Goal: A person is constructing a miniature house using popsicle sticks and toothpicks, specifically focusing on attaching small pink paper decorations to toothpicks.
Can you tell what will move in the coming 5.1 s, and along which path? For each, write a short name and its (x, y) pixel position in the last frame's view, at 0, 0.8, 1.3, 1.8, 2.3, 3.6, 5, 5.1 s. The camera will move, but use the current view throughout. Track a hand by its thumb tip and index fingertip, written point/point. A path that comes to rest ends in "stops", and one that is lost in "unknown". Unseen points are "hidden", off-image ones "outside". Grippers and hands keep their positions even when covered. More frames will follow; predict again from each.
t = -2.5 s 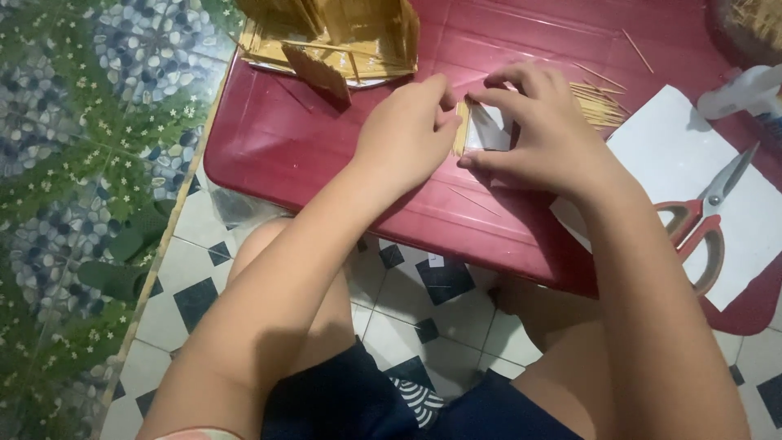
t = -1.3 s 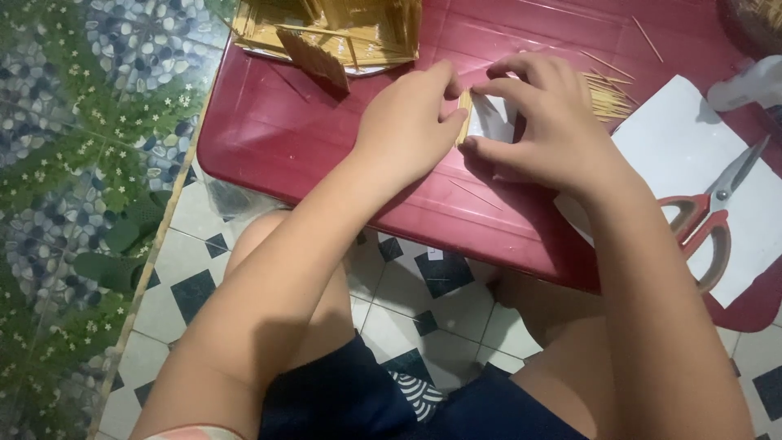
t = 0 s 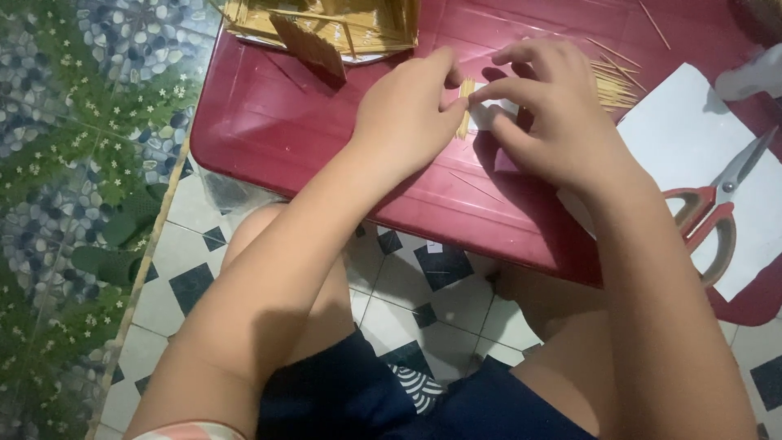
pink sanding block: (511, 163) (511, 163) (511, 163) (511, 163) (511, 163) (608, 25) (593, 19) (664, 12)
single wooden toothpick: (474, 187) (474, 187) hidden hidden hidden (546, 47) (549, 53) (546, 54)
left hand: (455, 102)/(450, 81) (445, 88)/(443, 88) (468, 82)/(464, 92) (550, 98)/(560, 79) (476, 13)/(467, 67) (535, 55)/(568, 46) (534, 69)/(552, 86) (532, 68)/(550, 80)
right hand: (500, 120)/(477, 102) (493, 176)/(501, 163) (476, 186)/(477, 167) (537, 102)/(563, 98) (591, 93)/(594, 76) (594, 72)/(616, 14) (593, 64)/(607, 28) (646, 55)/(678, 7)

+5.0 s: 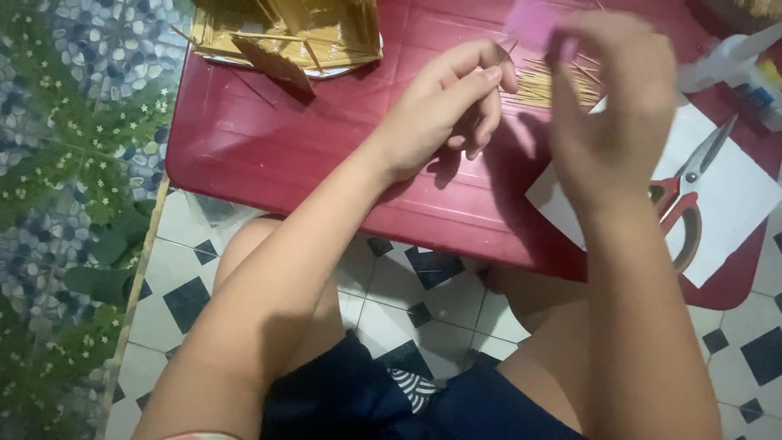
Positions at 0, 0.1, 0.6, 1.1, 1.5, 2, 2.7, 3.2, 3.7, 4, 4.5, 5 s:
pink sanding block: (538, 24) (606, 15) (625, 8) (514, 52) (507, 46) (554, 14) (584, 4) (594, 12) (544, 21) (604, 12) (627, 19) (587, 27)
single wooden toothpick: (507, 55) (504, 56) (508, 59) (493, 79) (491, 74) (510, 54) (516, 52) (514, 56) (510, 56) (514, 47) (464, 18) (461, 21)
left hand: (492, 73)/(511, 88) (490, 72)/(509, 83) (495, 78)/(512, 91) (492, 94)/(518, 74) (495, 85)/(516, 84) (495, 80)/(514, 90) (498, 80)/(511, 87) (497, 78)/(515, 83) (491, 81)/(515, 88) (492, 79)/(511, 93) (449, 34)/(472, 43) (452, 34)/(477, 29)
right hand: (551, 64)/(558, 30) (603, 52)/(626, 5) (632, 30)/outside (556, 64)/(541, 47) (547, 63)/(532, 41) (579, 44)/(576, 20) (600, 31)/(605, 6) (600, 43)/(614, 9) (565, 61)/(568, 36) (609, 38)/(625, 6) (622, 43)/(652, 2) (591, 49)/(605, 3)

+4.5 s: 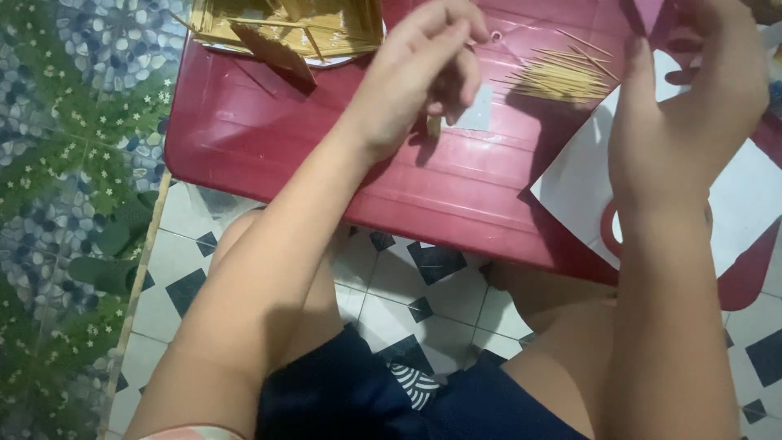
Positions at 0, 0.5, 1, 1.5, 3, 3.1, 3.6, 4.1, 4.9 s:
pink sanding block: (646, 15) (605, 22) (543, 25) (589, 23) (591, 30) (603, 27) (508, 49) (531, 28) (535, 23)
single wooden toothpick: (477, 12) (473, 16) (503, 49) (507, 61) (519, 67) (517, 67) (509, 81) (513, 59) (514, 55)
left hand: (460, 29)/(484, 39) (463, 29)/(489, 24) (496, 76)/(495, 83) (498, 81)/(508, 82) (508, 86)/(518, 87) (506, 87)/(517, 88) (494, 92)/(520, 51) (502, 81)/(518, 86) (499, 80)/(519, 86)
right hand: (639, 41)/outside (607, 46)/outside (570, 51)/(566, 36) (583, 32)/(611, 8) (594, 37)/(611, 6) (603, 31)/(620, 15) (531, 81)/(536, 60) (550, 51)/(555, 42) (563, 56)/(562, 41)

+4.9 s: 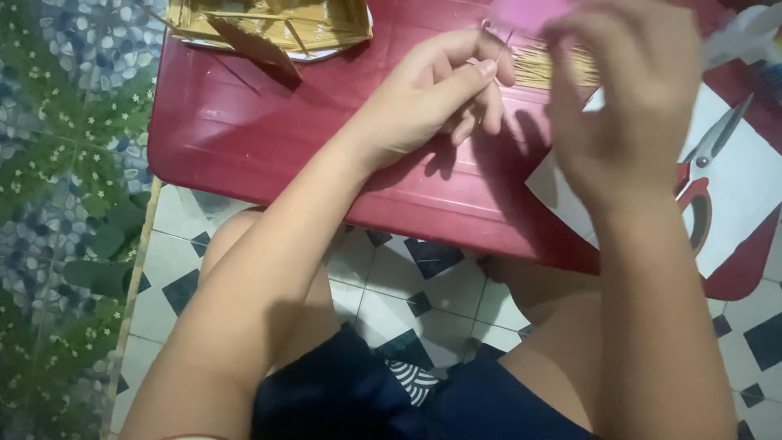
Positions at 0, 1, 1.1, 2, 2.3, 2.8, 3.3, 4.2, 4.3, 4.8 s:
pink sanding block: (525, 15) (592, 20) (506, 46) (603, 15) (545, 9) (595, 5) (536, 13) (549, 6) outside outside
single wooden toothpick: (505, 48) (508, 62) (502, 77) (509, 59) (514, 50) (508, 56) (510, 52) (514, 56) (517, 49) (514, 45)
left hand: (490, 74)/(510, 80) (497, 82)/(505, 80) (491, 92)/(516, 58) (498, 81)/(506, 79) (498, 82)/(507, 79) (498, 81)/(502, 80) (501, 83)/(510, 80) (499, 84)/(501, 84) (502, 84)/(507, 85) (499, 77)/(511, 81)
right hand: (555, 48)/(553, 32) (587, 47)/outside (533, 79)/(531, 44) (607, 39)/outside (566, 55)/(564, 26) (606, 36)/outside (562, 67)/(556, 36) (569, 45)/(571, 16) (608, 28)/outside (572, 50)/(581, 13)

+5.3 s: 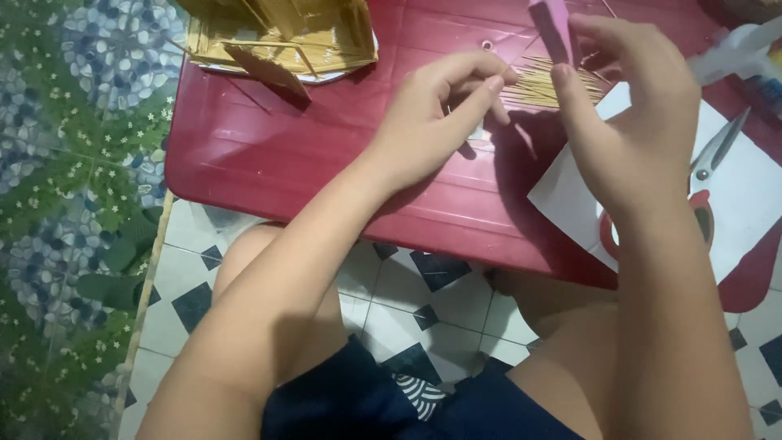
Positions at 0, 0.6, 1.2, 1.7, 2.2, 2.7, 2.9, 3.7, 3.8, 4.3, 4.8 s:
pink sanding block: (552, 31) (512, 73) (556, 40) (515, 62) (545, 55) outside (539, 50) (576, 29) (571, 31) (518, 63) (567, 41)
single wooden toothpick: (513, 64) (461, 58) (457, 33) (487, 75) (524, 89) (520, 68) (516, 70) (500, 79) stops
left hand: (492, 92)/(518, 79) (479, 65)/(472, 58) (461, 47)/(466, 26) (484, 87)/(511, 68) (514, 98)/(543, 77) (492, 91)/(510, 91) (497, 82)/(515, 81) (481, 96)/(500, 94) (482, 92)/(502, 95) (488, 101)/(501, 105) (486, 98)/(503, 102)
right hand: (561, 75)/(569, 23) (523, 113)/(523, 82) (555, 87)/(570, 51) (543, 83)/(550, 56) (579, 78)/(583, 34) (647, 43)/outside (586, 80)/(591, 29) (583, 73)/(609, 29) (577, 79)/(602, 40) (542, 100)/(550, 53) (580, 78)/(601, 26)

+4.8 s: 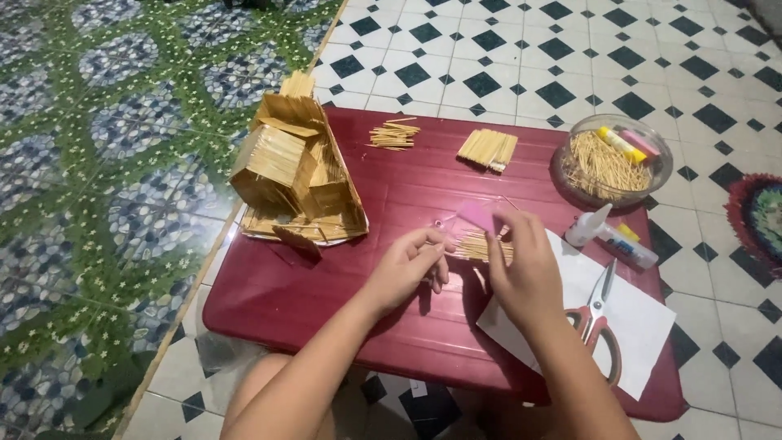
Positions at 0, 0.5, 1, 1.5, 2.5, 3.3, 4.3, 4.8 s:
pink sanding block: (478, 218) (456, 226) (470, 218) (456, 226) (455, 229) (459, 223) (454, 229) (469, 220)
right hand: (489, 236)/(493, 212) (474, 248)/(472, 221) (481, 239)/(485, 216) (472, 249)/(470, 222) (468, 248)/(470, 223) (475, 241)/(476, 219) (475, 248)/(472, 223) (484, 240)/(486, 217)

